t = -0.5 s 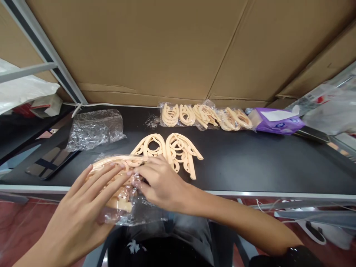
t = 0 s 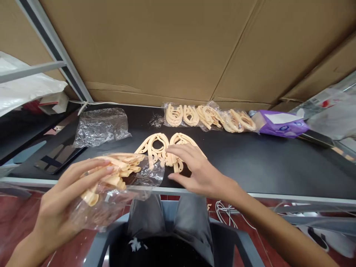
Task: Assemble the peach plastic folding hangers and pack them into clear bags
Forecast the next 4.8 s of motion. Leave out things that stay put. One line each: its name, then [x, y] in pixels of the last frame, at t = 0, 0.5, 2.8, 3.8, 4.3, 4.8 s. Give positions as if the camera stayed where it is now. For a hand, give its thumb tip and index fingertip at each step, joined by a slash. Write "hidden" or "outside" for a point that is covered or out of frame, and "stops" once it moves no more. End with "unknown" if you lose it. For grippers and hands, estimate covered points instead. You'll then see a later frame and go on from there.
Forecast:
clear bag of peach hangers: [116, 184] [113, 173] [90, 127] [157, 110] stops
clear plastic bag: [102, 127] [102, 127] hidden [106, 110] [173, 89] [225, 124]
left hand: [104, 192]/[114, 172] [109, 197]/[109, 179] [86, 73]/[90, 72] [115, 128]/[115, 119] [142, 95]/[155, 88] [186, 117]/[190, 110]
right hand: [173, 171]/[163, 153] [138, 150]/[139, 158] [123, 116]/[122, 114] [176, 115]/[175, 119] [210, 132]/[212, 120] [243, 135]/[242, 130]

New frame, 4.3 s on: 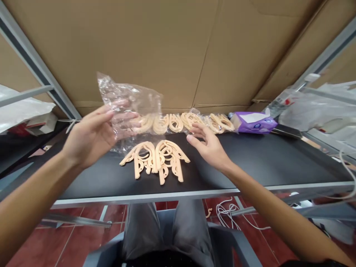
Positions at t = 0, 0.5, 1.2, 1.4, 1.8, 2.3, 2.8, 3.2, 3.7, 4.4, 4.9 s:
clear plastic bag: [131, 110] [185, 132] [209, 149] [217, 149] [220, 146] [219, 146] [220, 139] [172, 112] [100, 154] [92, 163] [91, 168]
peach folding hanger: [171, 154] [171, 154] [171, 154] [171, 154] [171, 154] [171, 154] [171, 154] [171, 154] [168, 155] [186, 145] [110, 157]
left hand: [119, 113]/[130, 105] [166, 126]/[169, 120] [203, 133]/[203, 123] [225, 165]/[225, 136] [226, 158]/[223, 140] [221, 154]/[217, 142] [223, 148]/[212, 137] [170, 132]/[160, 116] [110, 168]/[101, 157] [104, 180]/[93, 168] [106, 178]/[97, 162]
right hand: [186, 137]/[189, 127] [216, 137]/[217, 133] [239, 145]/[247, 141] [244, 147]/[253, 144] [244, 149]/[247, 146] [240, 151]/[234, 148] [241, 148]/[236, 145] [229, 149]/[231, 145] [155, 162]/[166, 140] [185, 151]/[187, 136] [122, 166]/[112, 139]

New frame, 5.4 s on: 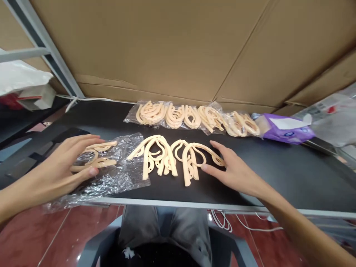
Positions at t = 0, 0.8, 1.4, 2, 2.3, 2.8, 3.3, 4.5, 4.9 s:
clear plastic bag: [106, 169] [102, 167] [106, 171] [110, 169] [113, 167] [102, 169] [112, 168] [107, 166] [106, 169]
peach folding hanger: [201, 156] [198, 155] [96, 165] hidden hidden hidden hidden hidden hidden
peach folding hanger: [182, 154] [188, 153] [192, 151] [179, 152] [211, 153] [177, 156] [100, 173] hidden hidden
peach folding hanger: [156, 153] [156, 153] [156, 153] [156, 153] [156, 153] [156, 153] [156, 153] [217, 147] [84, 176]
peach folding hanger: [161, 159] [161, 159] [161, 159] [161, 159] [161, 159] [166, 151] [169, 146] [178, 154] [178, 154]
left hand: [99, 165]/[102, 141] [96, 161]/[101, 157] [99, 174]/[108, 154] [110, 172]/[113, 157] [108, 170]/[114, 161] [101, 164]/[104, 154] [104, 169]/[111, 154] [106, 160]/[109, 155] [103, 159]/[108, 152]
right hand: [201, 164]/[208, 141] [205, 171]/[204, 145] [187, 161]/[191, 140] [177, 168]/[180, 143] [207, 163]/[206, 144] [183, 176]/[172, 145] [175, 149]/[179, 133] [209, 157]/[214, 136] [132, 166]/[125, 129]

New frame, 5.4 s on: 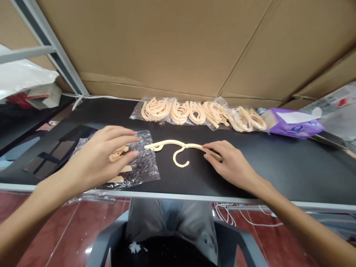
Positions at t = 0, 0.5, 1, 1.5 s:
clear plastic bag: [120, 162] [107, 156] [116, 164] [115, 161]
peach folding hanger: [184, 148] [210, 146] [201, 150] [124, 154]
left hand: [136, 153]/[139, 143] [197, 169]/[195, 163] [122, 169]/[126, 140] [125, 158]/[126, 135]
right hand: [207, 156]/[202, 149] [218, 145]/[215, 141] [203, 161]/[201, 143] [134, 163]/[128, 135]

